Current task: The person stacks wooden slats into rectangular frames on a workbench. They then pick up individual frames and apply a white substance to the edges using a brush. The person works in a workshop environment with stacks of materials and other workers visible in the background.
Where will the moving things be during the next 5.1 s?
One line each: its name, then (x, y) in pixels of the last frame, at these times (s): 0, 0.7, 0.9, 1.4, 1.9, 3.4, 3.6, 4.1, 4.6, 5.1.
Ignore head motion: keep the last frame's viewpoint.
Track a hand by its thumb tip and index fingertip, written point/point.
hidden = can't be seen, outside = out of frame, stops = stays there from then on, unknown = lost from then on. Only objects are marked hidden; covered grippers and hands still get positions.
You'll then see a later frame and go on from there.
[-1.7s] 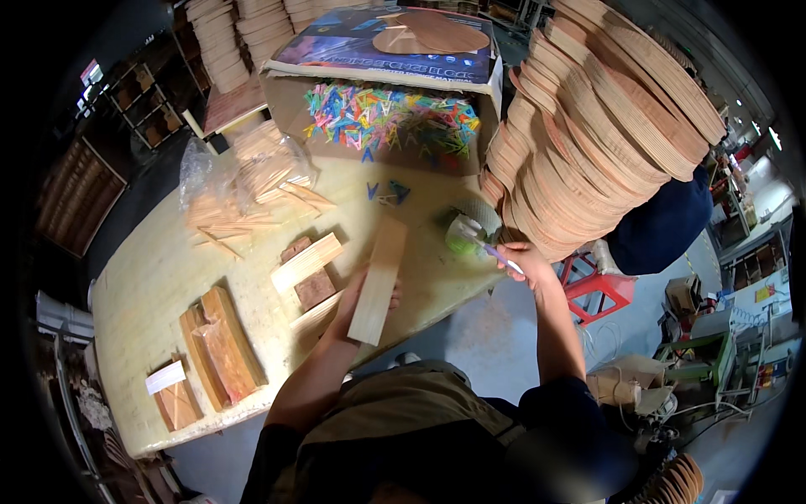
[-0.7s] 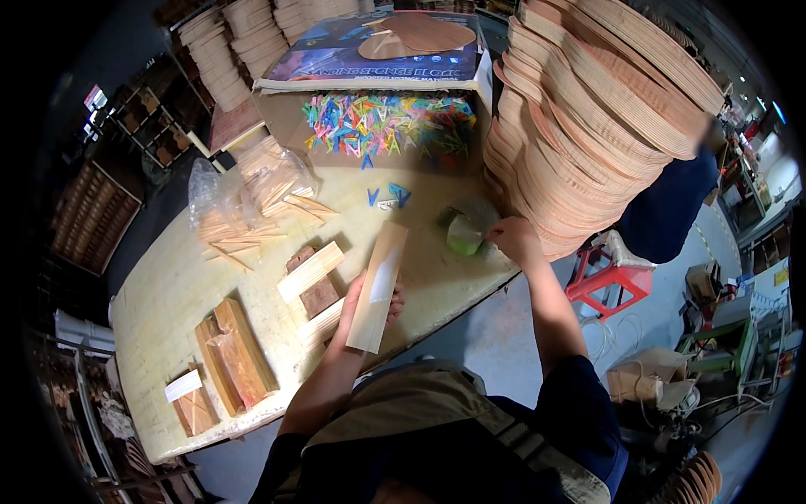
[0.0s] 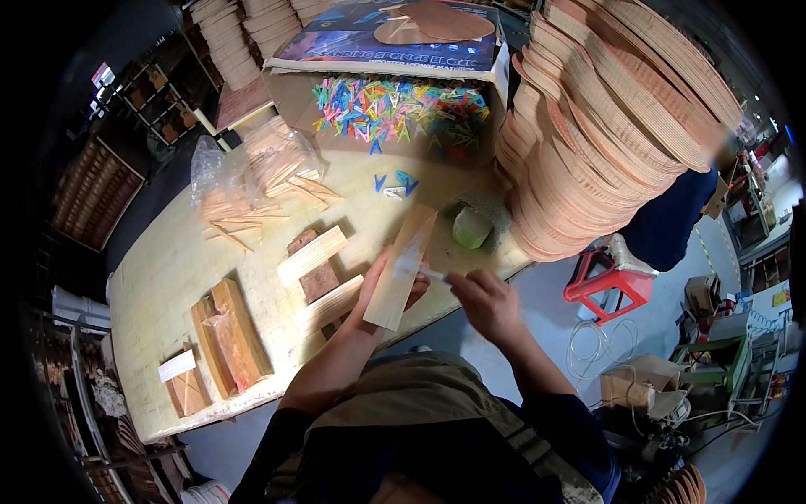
long bundle of wooden slats: (402, 267) (386, 276) (384, 279) (376, 284) (373, 283) (363, 281) (365, 284) (345, 277) (339, 272) (327, 273)
white glue toothbrush: (440, 276) (455, 241) (449, 232) (446, 211) (454, 221) (411, 286) (429, 208) (372, 316) (361, 288) (361, 328)
left hand: (393, 246)/(421, 254) (378, 258)/(406, 265) (372, 263)/(400, 271) (362, 271)/(393, 278) (359, 271)/(389, 280) (349, 266)/(381, 269) (351, 271)/(381, 272) (329, 261)/(365, 261) (322, 254)/(358, 255) (311, 255)/(345, 251)
right hand: (459, 291)/(455, 278) (461, 252)/(461, 243) (454, 252)/(456, 242) (456, 241)/(457, 235) (470, 245)/(471, 240) (431, 279)/(424, 270) (447, 237)/(446, 224) (404, 301)/(395, 292) (391, 305)/(380, 294) (393, 321)/(383, 313)

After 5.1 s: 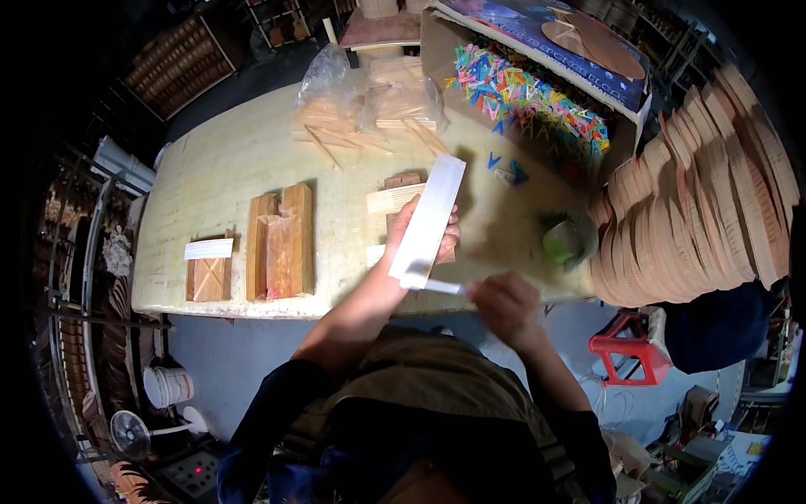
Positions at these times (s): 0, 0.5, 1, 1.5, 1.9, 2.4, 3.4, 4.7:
long bundle of wooden slats: (428, 220) (432, 226) (423, 225) (448, 241) (449, 241) (421, 231) (400, 239) (218, 278)
white glue toothbrush: (445, 287) (470, 252) (446, 300) (500, 239) (522, 191) (447, 274) (499, 180) (493, 219)
left hand: (420, 197)/(455, 209) (424, 200)/(460, 211) (418, 201)/(449, 213) (437, 222)/(467, 233) (436, 226)/(466, 238) (411, 209)/(447, 222) (393, 223)/(427, 236) (211, 287)/(211, 288)
right hand: (476, 293)/(475, 282) (493, 271)/(494, 262) (476, 306)/(474, 293) (512, 247)/(512, 234) (529, 222)/(533, 210) (468, 287)/(461, 274) (508, 205)/(509, 196) (502, 239)/(497, 235)

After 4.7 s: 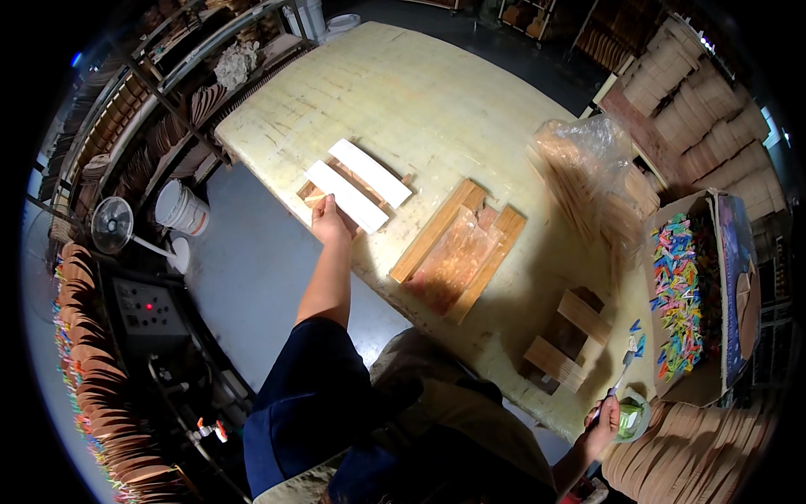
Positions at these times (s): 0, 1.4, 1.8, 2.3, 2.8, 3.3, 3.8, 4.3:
long bundle of wooden slats: (346, 197) (386, 226) stops
short bundle of wooden slats: hidden (550, 356) (549, 355) (543, 350) (572, 349) (600, 387) (596, 379) (590, 383)
white glue toothbrush: (616, 383) (597, 363) (592, 356) (626, 437) (621, 429) (614, 413) (599, 413) (647, 415)
left hand: (330, 198)/(329, 199) (538, 363)/(556, 346) (535, 359)/(557, 347) (534, 357)/(552, 340) (579, 348)/(574, 351) (608, 378)/(609, 397) (602, 371)/(606, 392) (598, 375)/(601, 397)
right hand: (610, 401)/(608, 394) (579, 373)/(587, 372) (582, 368)/(588, 364) (620, 448)/(622, 450) (622, 430)/(621, 433) (606, 431)/(616, 427) (605, 430)/(613, 424) (632, 433)/(642, 431)

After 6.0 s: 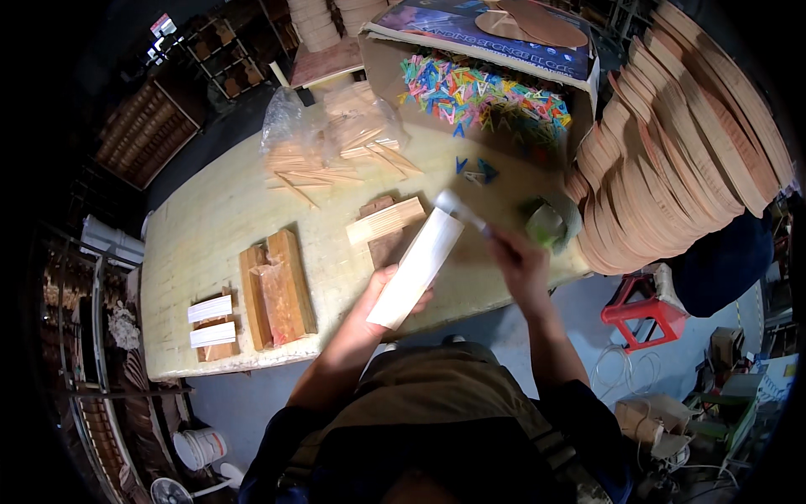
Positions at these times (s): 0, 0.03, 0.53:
white glue toothbrush: (476, 222) (487, 213) (527, 220)
right hand: (485, 254)/(486, 238) (491, 250)/(492, 234) (539, 243)/(541, 235)

